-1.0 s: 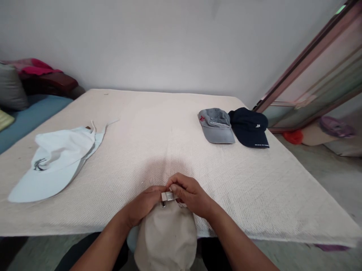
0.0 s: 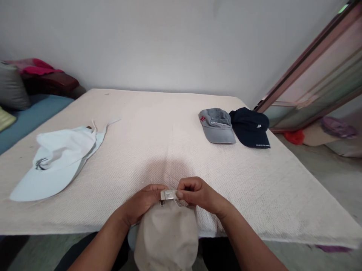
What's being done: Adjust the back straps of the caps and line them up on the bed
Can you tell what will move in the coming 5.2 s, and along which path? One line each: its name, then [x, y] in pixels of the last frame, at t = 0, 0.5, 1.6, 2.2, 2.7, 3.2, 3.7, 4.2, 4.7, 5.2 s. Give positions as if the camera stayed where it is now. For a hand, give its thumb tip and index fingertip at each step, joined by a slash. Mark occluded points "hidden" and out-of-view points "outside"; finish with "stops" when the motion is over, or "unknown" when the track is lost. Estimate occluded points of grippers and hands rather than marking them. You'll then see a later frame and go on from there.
beige cap: [167, 233] [166, 235] [168, 239] [168, 233] [166, 225] [169, 203] [174, 205] [186, 198] [149, 163] [148, 162]
left hand: [171, 193]/[171, 200] [173, 195]/[174, 202] [174, 200]/[175, 209] [169, 188]/[172, 199] [157, 178]/[165, 180] [143, 163]/[155, 164] [141, 185]/[147, 184] [152, 190]/[165, 182] [120, 158]/[124, 146] [125, 160]/[128, 149]
right hand: [176, 193]/[182, 198] [175, 193]/[176, 199] [172, 201]/[174, 198] [175, 193]/[177, 198] [180, 179]/[176, 181] [194, 167]/[187, 167] [212, 161]/[194, 167] [221, 154]/[205, 159] [188, 177]/[178, 174] [179, 170]/[177, 173]

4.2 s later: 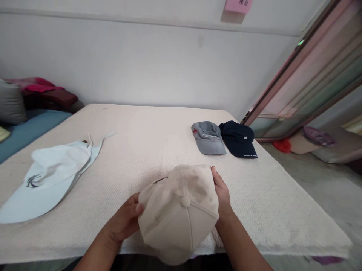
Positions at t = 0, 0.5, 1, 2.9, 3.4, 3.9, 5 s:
beige cap: [179, 212] [144, 177] [143, 176] [180, 135] stops
white cap with CK logo: [47, 178] [47, 178] [47, 178] [47, 178] [47, 173] [104, 148] [158, 225]
left hand: [145, 204]/[158, 196] [116, 172]/[120, 160] [121, 174]/[124, 163] [19, 225]/[3, 236] [35, 198]/[23, 211] [100, 190]/[100, 202] [138, 206]/[131, 205]
right hand: [210, 167]/[196, 172] [180, 190]/[171, 187] [172, 183]/[170, 186] [172, 166]/[174, 168] [173, 166]/[175, 167] [171, 165]/[172, 168] [185, 219]/[178, 202]

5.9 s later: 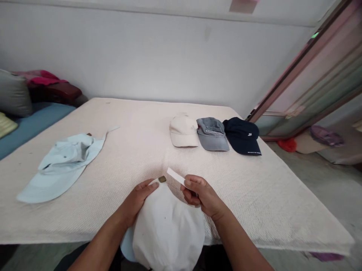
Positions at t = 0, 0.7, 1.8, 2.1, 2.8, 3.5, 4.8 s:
white cap with CK logo: [168, 226] [167, 229] [167, 231] [167, 231] [168, 232] [167, 236] [168, 239]
left hand: [158, 184]/[166, 180] [158, 184]/[164, 183] [158, 187]/[163, 182] [160, 186]/[164, 185] [163, 186]/[163, 191] [163, 188]/[162, 196] [167, 194]/[167, 202]
right hand: [185, 181]/[185, 190] [184, 176]/[186, 186] [180, 178]/[184, 185] [181, 179]/[184, 185] [178, 186]/[182, 192] [179, 190]/[178, 192] [175, 194]/[174, 197]

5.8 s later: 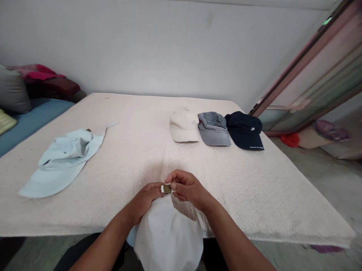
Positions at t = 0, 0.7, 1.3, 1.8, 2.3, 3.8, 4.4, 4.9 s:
left hand: [168, 189]/[173, 192] [165, 189]/[169, 189] [166, 195]/[168, 192] [168, 198]/[170, 197] [164, 188]/[166, 195] [167, 192]/[168, 188] [167, 192]/[169, 188] [167, 191]/[174, 192]
right hand: [171, 184]/[170, 182] [175, 189]/[176, 188] [172, 190]/[171, 185] [169, 191]/[169, 188] [174, 187]/[173, 186] [166, 191]/[165, 188] stops

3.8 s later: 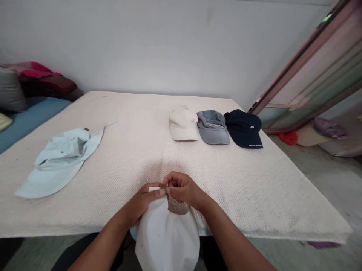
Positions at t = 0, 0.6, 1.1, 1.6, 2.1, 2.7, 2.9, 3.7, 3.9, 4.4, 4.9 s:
white cap with CK logo: [167, 233] [168, 234] [167, 234] [162, 217] [185, 205] [194, 179] [238, 175] [289, 186] stops
pale blue cap: [59, 160] [59, 160] [59, 160] [59, 160] [59, 160] [59, 160] [59, 160] [59, 160] [59, 160] [59, 160] [7, 162]
left hand: [165, 191]/[167, 187] [166, 191]/[168, 187] [166, 190]/[173, 191] [145, 169]/[151, 173] [161, 175]/[172, 173] [158, 162]/[163, 153] [182, 167]/[191, 162] [187, 176]/[190, 175] [164, 172]/[164, 172] [62, 192]/[54, 191] [58, 183]/[46, 195]
right hand: [165, 190]/[164, 187] [167, 189]/[166, 187] [167, 189]/[165, 186] [172, 179]/[169, 185] [204, 157]/[201, 152] [221, 184]/[214, 174] [266, 184]/[259, 172] [311, 191]/[304, 183] [231, 179]/[224, 178] [150, 184]/[146, 188] [138, 184]/[135, 187]

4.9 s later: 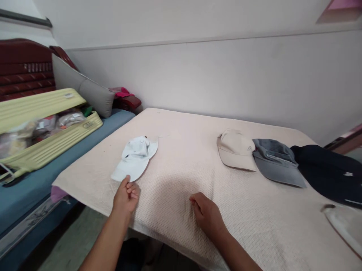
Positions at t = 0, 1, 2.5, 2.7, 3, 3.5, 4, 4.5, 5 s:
pale blue cap: [135, 157] [298, 256] [270, 269] outside outside outside outside outside outside
left hand: [133, 177]/[127, 185] [211, 215]/[228, 226] [232, 210]/[233, 212] [234, 209]/[236, 216] [234, 213]/[235, 212] [241, 219]/[242, 224] [243, 220]/[242, 227] [244, 222]/[244, 228] [247, 227]/[244, 237]
right hand: [195, 202]/[191, 204] [268, 261]/[251, 240] [308, 204]/[300, 195] [295, 208]/[286, 205] [280, 206]/[271, 211] [267, 213]/[268, 224] [260, 220]/[263, 230] [260, 223]/[259, 233] [260, 230]/[265, 241]

